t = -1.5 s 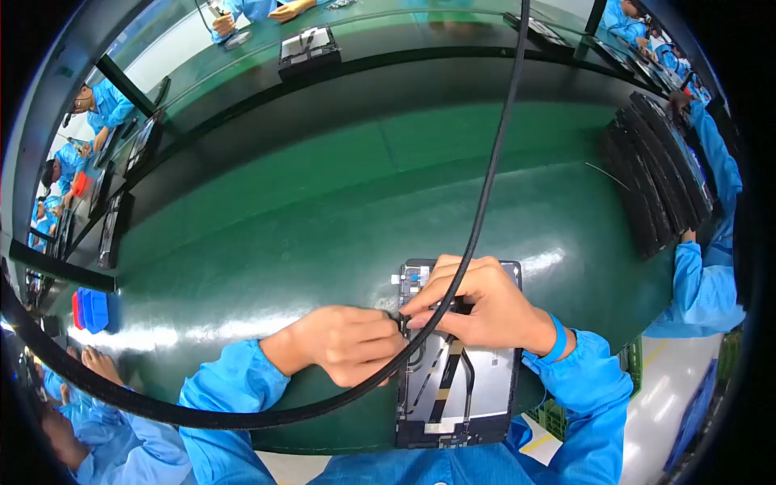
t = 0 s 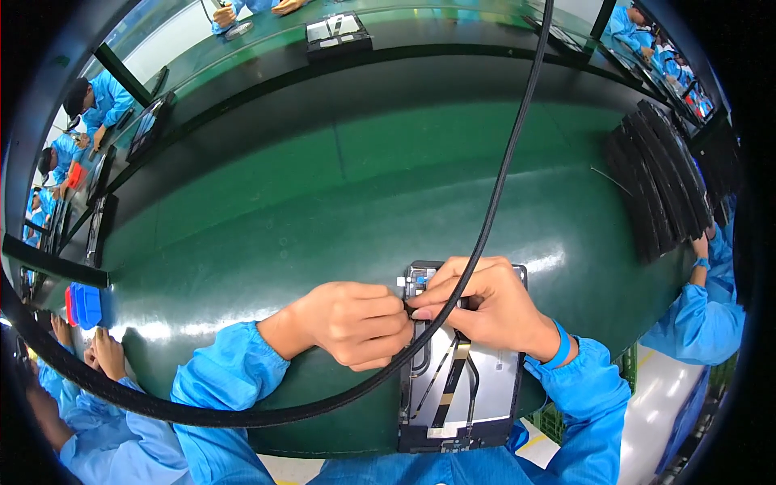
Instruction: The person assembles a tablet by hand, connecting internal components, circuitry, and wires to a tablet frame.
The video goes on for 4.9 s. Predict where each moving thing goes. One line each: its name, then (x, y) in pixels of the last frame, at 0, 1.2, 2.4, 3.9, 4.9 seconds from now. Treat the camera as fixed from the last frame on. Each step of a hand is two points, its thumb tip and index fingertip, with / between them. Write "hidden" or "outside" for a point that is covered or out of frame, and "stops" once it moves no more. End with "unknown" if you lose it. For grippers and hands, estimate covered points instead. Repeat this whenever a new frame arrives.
open tablet frame with ribbon cables: (462, 360) (419, 397) (407, 390) (351, 277) (66, 349)
open tablet frame with ribbon cables: hidden hidden hidden (703, 196) (679, 143)
left hand: (391, 343)/(400, 324) (363, 350)/(383, 340) (323, 418)/(339, 407) (326, 358)/(364, 337) (272, 239)/(287, 228)
right hand: (423, 315)/(414, 303) (403, 333)/(390, 309) (374, 331)/(356, 313) (482, 214)/(483, 192) (666, 230)/(710, 183)

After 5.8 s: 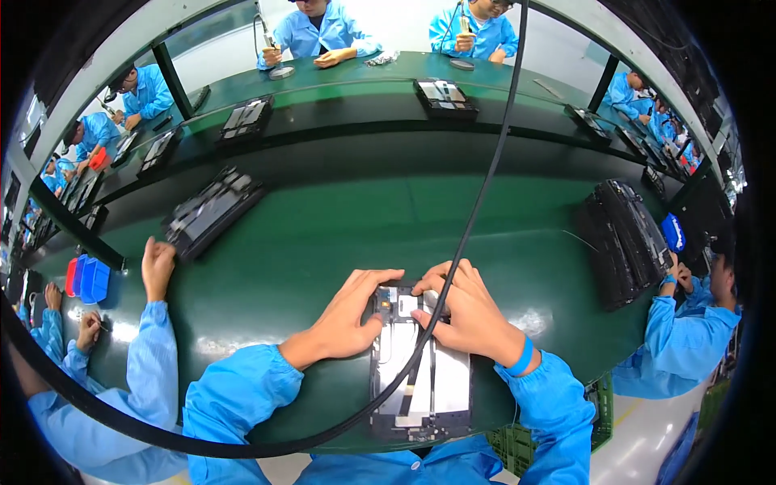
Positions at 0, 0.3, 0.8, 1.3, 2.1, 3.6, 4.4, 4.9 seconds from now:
left hand: (376, 319)/(400, 271) (370, 338)/(403, 281) (370, 349)/(410, 291) (365, 355)/(408, 293) (369, 357)/(417, 298) (371, 410)/(406, 401) (367, 400)/(373, 378) (367, 376)/(391, 362)
right hand: (421, 312)/(421, 294) (418, 318)/(424, 310) (418, 327)/(426, 320) (420, 330)/(427, 325) (425, 341)/(430, 335) (435, 353)/(441, 346) (429, 369)/(439, 358) (459, 353)/(467, 349)

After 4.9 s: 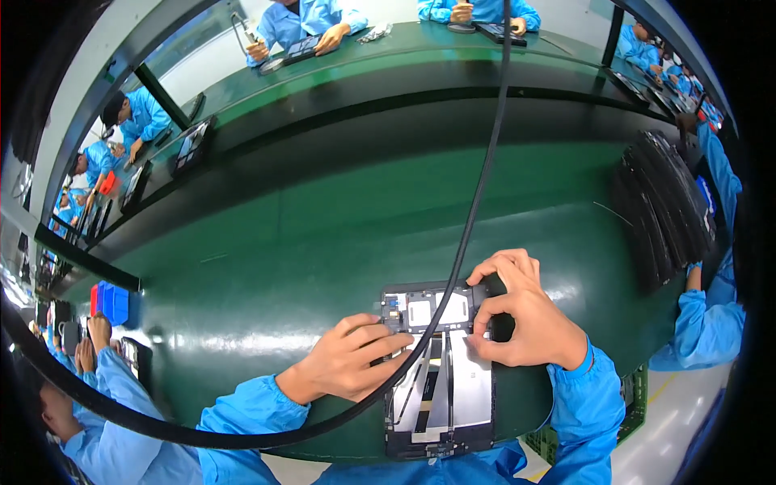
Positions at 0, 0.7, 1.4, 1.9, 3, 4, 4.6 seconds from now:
left hand: (384, 367)/(407, 352) (412, 402)/(455, 385) (436, 384)/(461, 358) (441, 388)/(453, 369) (453, 384)/(445, 368) (460, 386)/(449, 367) (439, 361)/(440, 351)
right hand: (479, 341)/(487, 336) (487, 331)/(494, 325) (486, 335)/(490, 329) (479, 322)/(485, 315) (466, 317)/(472, 309) (481, 336)/(456, 277) (484, 328)/(457, 277)

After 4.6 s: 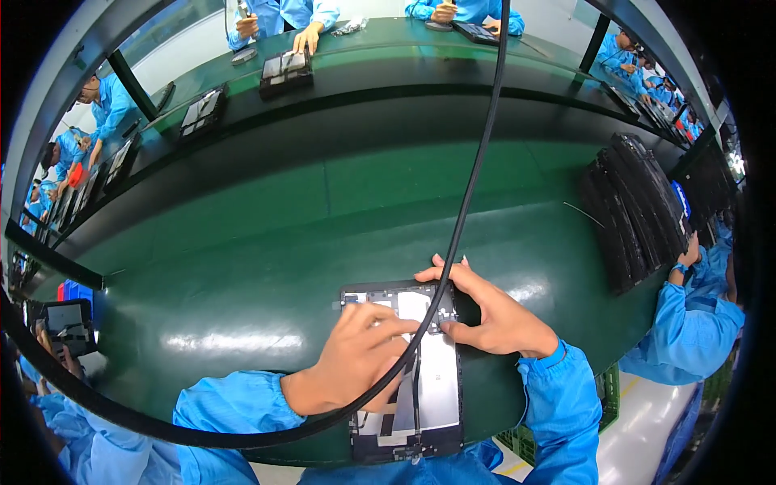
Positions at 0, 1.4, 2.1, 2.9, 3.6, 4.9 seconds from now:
open tablet frame with ribbon cables: (403, 371) (355, 370) (352, 373) (363, 371) (369, 364) (416, 376)
left hand: (402, 364)/(403, 352) (357, 444)/(350, 425) (355, 413)/(347, 391) (353, 396)/(346, 377) (346, 373)/(346, 346) (346, 378)/(360, 362)
right hand: (449, 330)/(420, 277) (385, 380)/(383, 374) (382, 376)/(381, 371) (361, 353)/(365, 345) (368, 345)/(362, 333) (400, 306)/(404, 292)

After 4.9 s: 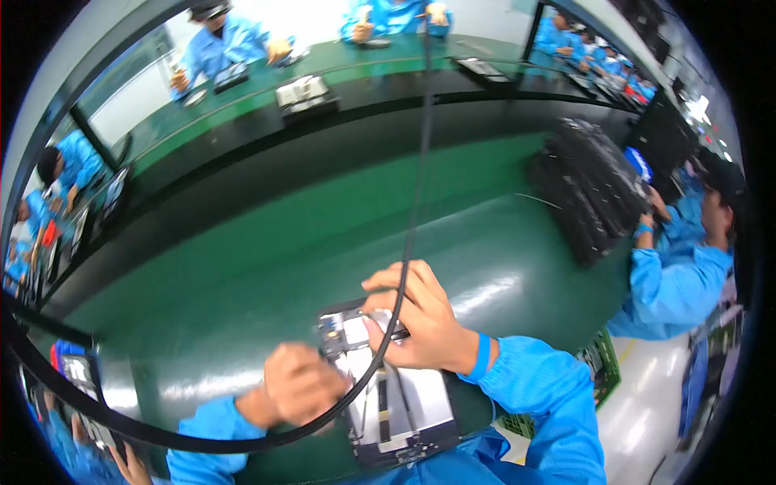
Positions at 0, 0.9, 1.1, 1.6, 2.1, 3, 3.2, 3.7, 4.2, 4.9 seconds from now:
open tablet frame with ribbon cables: (388, 382) (282, 194) (275, 200) (250, 213) stops
open tablet frame with ribbon cables: (603, 155) (589, 156) (587, 144) (379, 334) (369, 406) (366, 406) (367, 403) (373, 401) (374, 396) (389, 380)
left hand: (334, 397)/(343, 380) (280, 255)/(294, 226) (278, 280)/(287, 253) (325, 321)/(313, 285) (316, 343)/(322, 315) (339, 390)/(346, 325) (339, 388)/(346, 322) (343, 388)/(355, 323) (348, 385)/(350, 315) (354, 399)/(355, 378)
right hand: (371, 320)/(371, 307) (602, 201)/(617, 159) (597, 195)/(619, 147) (414, 376)/(443, 306) (362, 345)/(349, 322) (370, 348)/(367, 338) (371, 349)/(376, 342) (376, 346)/(380, 340) (401, 363)/(399, 355) (406, 363)/(408, 356)

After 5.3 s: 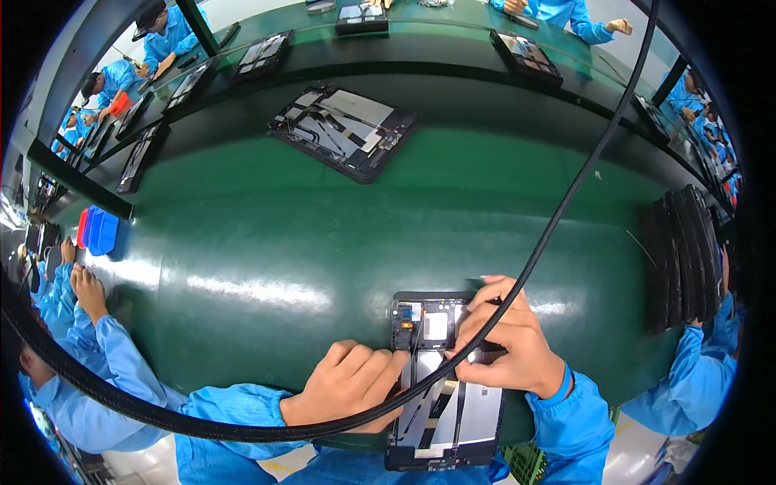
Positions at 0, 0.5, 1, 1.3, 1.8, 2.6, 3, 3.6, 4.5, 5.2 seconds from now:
open tablet frame with ribbon cables: (445, 381) (468, 379) (479, 377) (485, 375) (497, 368) (516, 362) (523, 358) (531, 350) (559, 351) (556, 343)
left hand: (400, 391)/(404, 355) (421, 374)/(445, 354) (469, 407)/(484, 390) (493, 405)/(498, 394) (505, 401)/(521, 376) (531, 391)/(541, 361) (534, 378)/(544, 353) (545, 369)/(548, 339) (562, 366)/(568, 340) (565, 355)/(569, 331)
right hand: (455, 356)/(462, 352) (505, 341)/(512, 332) (528, 347)/(530, 340) (534, 349)/(535, 341) (545, 344)/(548, 337) (559, 339)/(559, 331) (557, 318)/(558, 311) (554, 305)/(555, 296) (576, 311)/(572, 277) (567, 307)/(569, 278)

